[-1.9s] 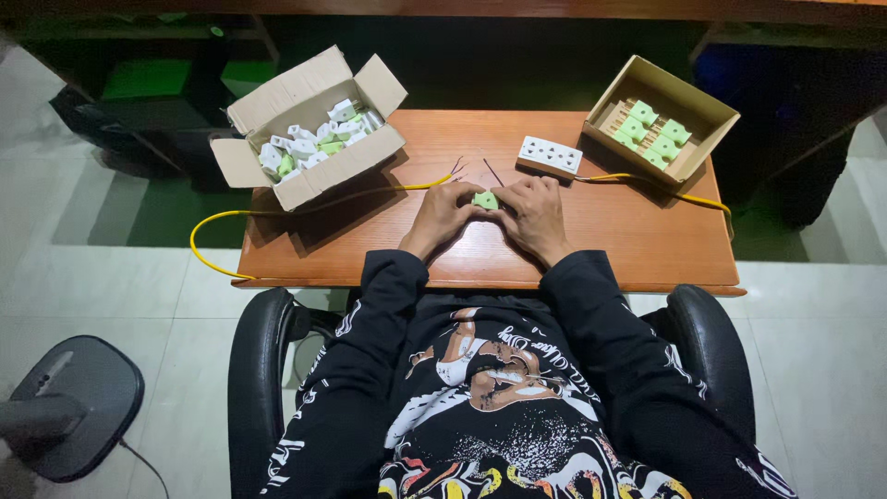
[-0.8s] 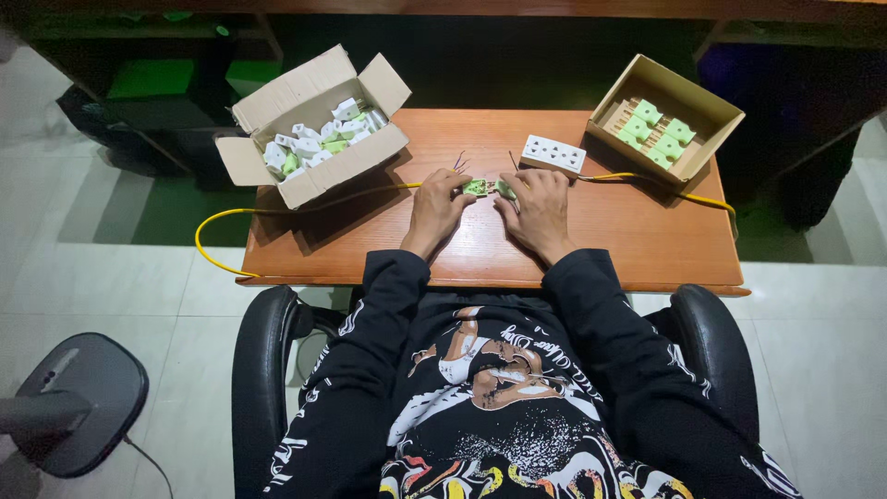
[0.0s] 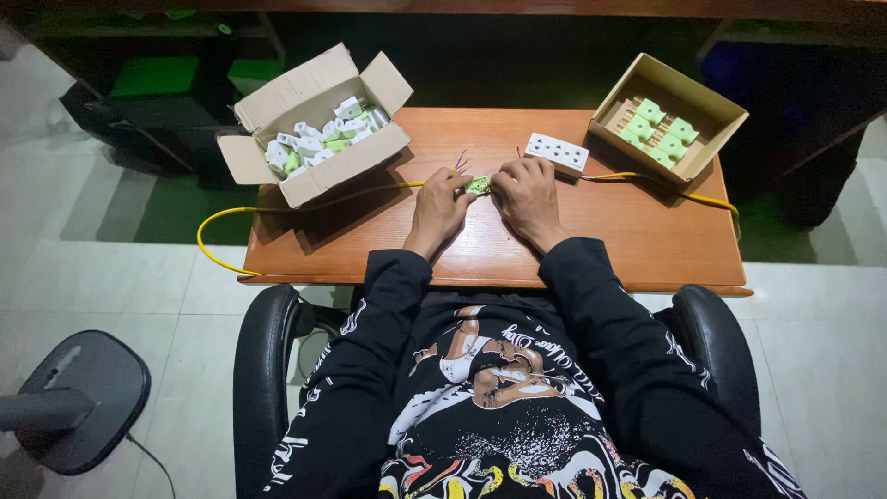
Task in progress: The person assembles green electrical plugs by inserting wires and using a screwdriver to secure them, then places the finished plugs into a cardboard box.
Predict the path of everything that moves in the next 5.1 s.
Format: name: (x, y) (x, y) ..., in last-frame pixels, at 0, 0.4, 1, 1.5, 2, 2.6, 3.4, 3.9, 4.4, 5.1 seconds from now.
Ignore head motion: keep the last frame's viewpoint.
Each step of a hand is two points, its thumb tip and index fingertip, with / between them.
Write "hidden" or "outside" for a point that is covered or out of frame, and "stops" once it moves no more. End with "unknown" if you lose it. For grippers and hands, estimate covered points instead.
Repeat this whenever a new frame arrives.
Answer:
orange and yellow screwdriver: (520, 155) (520, 155) (524, 171) (527, 183) (522, 186) (520, 186) (524, 179) stops
left hand: (473, 197)/(472, 178) (489, 190)/(490, 180) (480, 179)/(480, 169) (475, 175)/(474, 166) stops
right hand: (490, 183)/(495, 184) (488, 187)/(491, 183) (510, 196)/(512, 171) (529, 187)/(525, 177) (513, 195)/(518, 182) (508, 200)/(515, 183) (521, 168)/(515, 172) (514, 180)/(515, 166) (520, 173)/(515, 172) (516, 176)/(519, 162)

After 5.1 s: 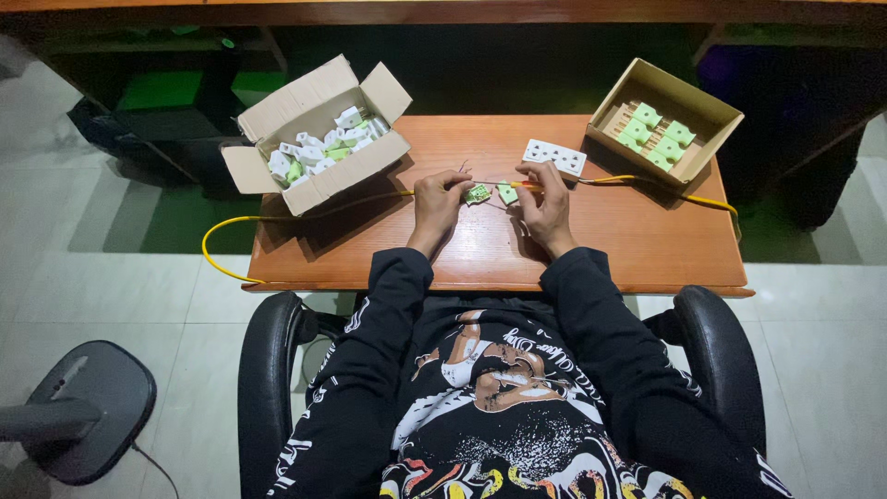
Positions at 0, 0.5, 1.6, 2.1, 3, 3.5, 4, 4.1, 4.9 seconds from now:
orange and yellow screwdriver: (518, 184) (518, 187) (534, 177) (528, 181) (523, 187) stops
left hand: (472, 182)/(471, 175) (473, 184)/(473, 176) (492, 200)/(490, 193) (482, 183)/(478, 181) (483, 185)/(476, 181) (480, 183)/(474, 175) (490, 196)/(485, 191) stops
right hand: (515, 182)/(517, 168) (523, 174)/(519, 169) (545, 163)/(542, 160) (535, 169)/(532, 165) (528, 172)/(524, 170) (528, 172)/(523, 170) (531, 176)/(530, 166) (531, 171)/(528, 172) (535, 171)/(535, 173)

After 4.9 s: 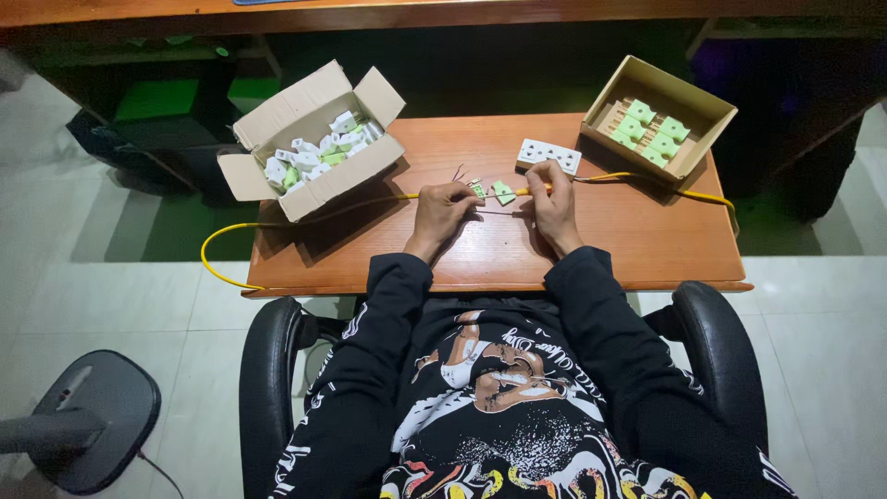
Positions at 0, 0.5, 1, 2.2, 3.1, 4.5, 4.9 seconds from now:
orange and yellow screwdriver: (523, 191) (522, 190) (522, 188) (520, 189) (514, 191) (500, 180) (498, 178)
right hand: (530, 170)/(529, 172) (521, 179)/(509, 179) (521, 186)/(518, 167) (526, 177)/(521, 177) (506, 184)/(510, 176) (486, 193)/(492, 192) (489, 193)/(494, 192)

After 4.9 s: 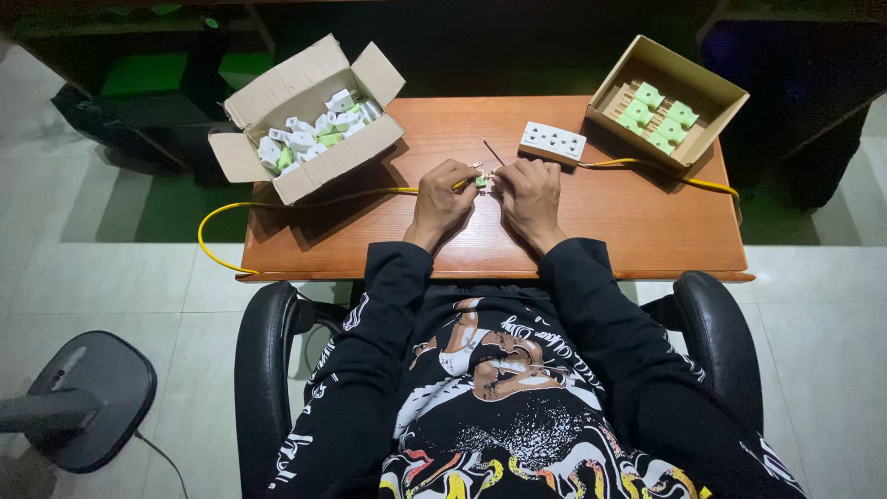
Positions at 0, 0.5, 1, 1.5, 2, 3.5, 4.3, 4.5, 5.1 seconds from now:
orange and yellow screwdriver: (500, 162) (501, 161) (502, 162) (513, 172) (525, 156) (508, 154) (511, 140) (506, 141) (506, 148)
right hand: (491, 177)/(497, 177) (495, 177)/(498, 176) (489, 179)/(495, 179) (509, 185)/(514, 166) (519, 164)/(529, 150) (509, 145)/(501, 133) (499, 153)/(510, 131) (488, 151)/(505, 126) (488, 151)/(513, 139)

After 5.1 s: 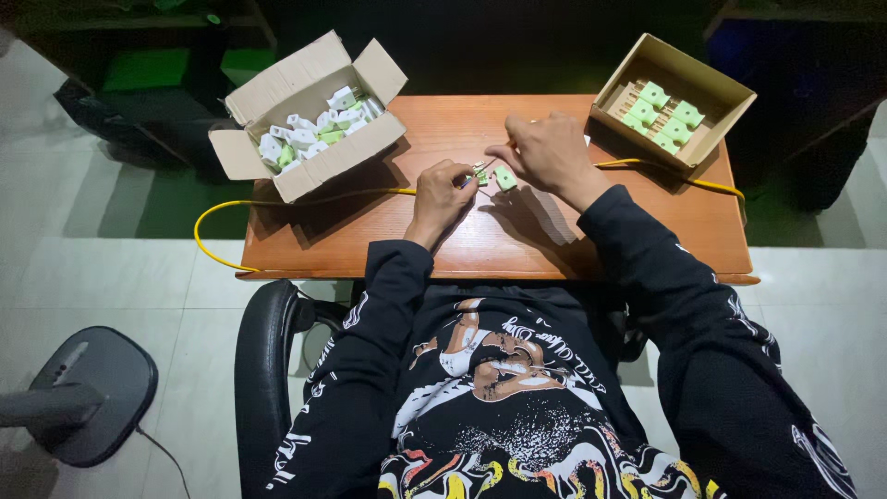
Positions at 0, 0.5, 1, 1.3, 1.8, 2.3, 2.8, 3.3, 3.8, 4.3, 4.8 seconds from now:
orange and yellow screwdriver: (507, 147) (508, 147) (502, 151) (500, 155) (498, 152) (516, 127) (487, 166) (488, 160) (490, 154) (484, 169) (485, 164)
left hand: (478, 179)/(475, 175) (478, 178)/(474, 175) (476, 178)/(473, 174) (477, 178)/(473, 173) (474, 176)/(470, 173) (467, 169)/(461, 146) (453, 166)/(450, 161) (470, 171)/(461, 162) (466, 167)/(465, 157) stops
right hand: (489, 150)/(515, 138) (489, 156)/(512, 138) (492, 158)/(505, 138) (489, 157)/(510, 142) (487, 159)/(503, 142) (503, 133)/(503, 121) (487, 165)/(480, 158) (485, 159)/(468, 156) (481, 150)/(471, 135) (482, 165)/(472, 162) (492, 163)/(481, 159)

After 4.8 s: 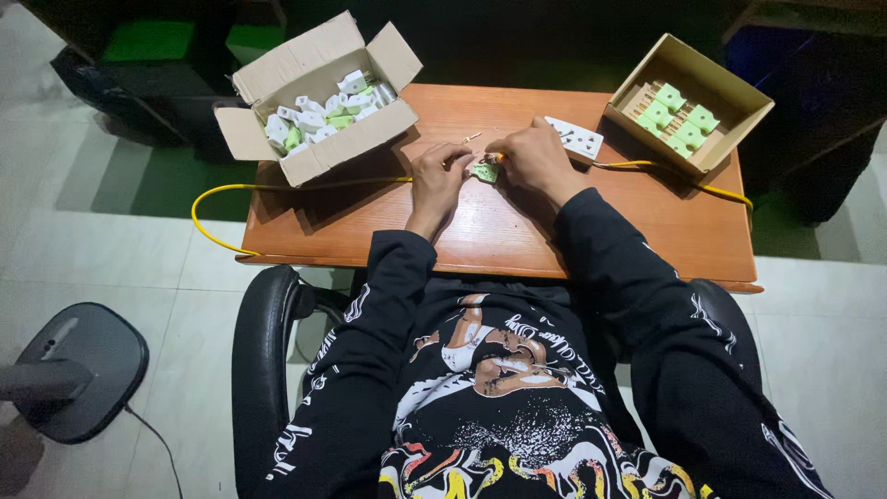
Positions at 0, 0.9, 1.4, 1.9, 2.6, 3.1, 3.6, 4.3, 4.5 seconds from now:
orange and yellow screwdriver: (496, 158) (500, 162) (494, 165) (499, 167) (496, 164) (513, 121) (506, 129) (514, 124) (517, 125)
right hand: (503, 158)/(492, 153) (500, 162)/(503, 156) (492, 163)/(495, 159) (496, 166)/(496, 158) (488, 161)/(480, 151) (489, 128)/(498, 128) (488, 135)/(499, 129) (497, 134)/(516, 112) (497, 128)/(520, 121)

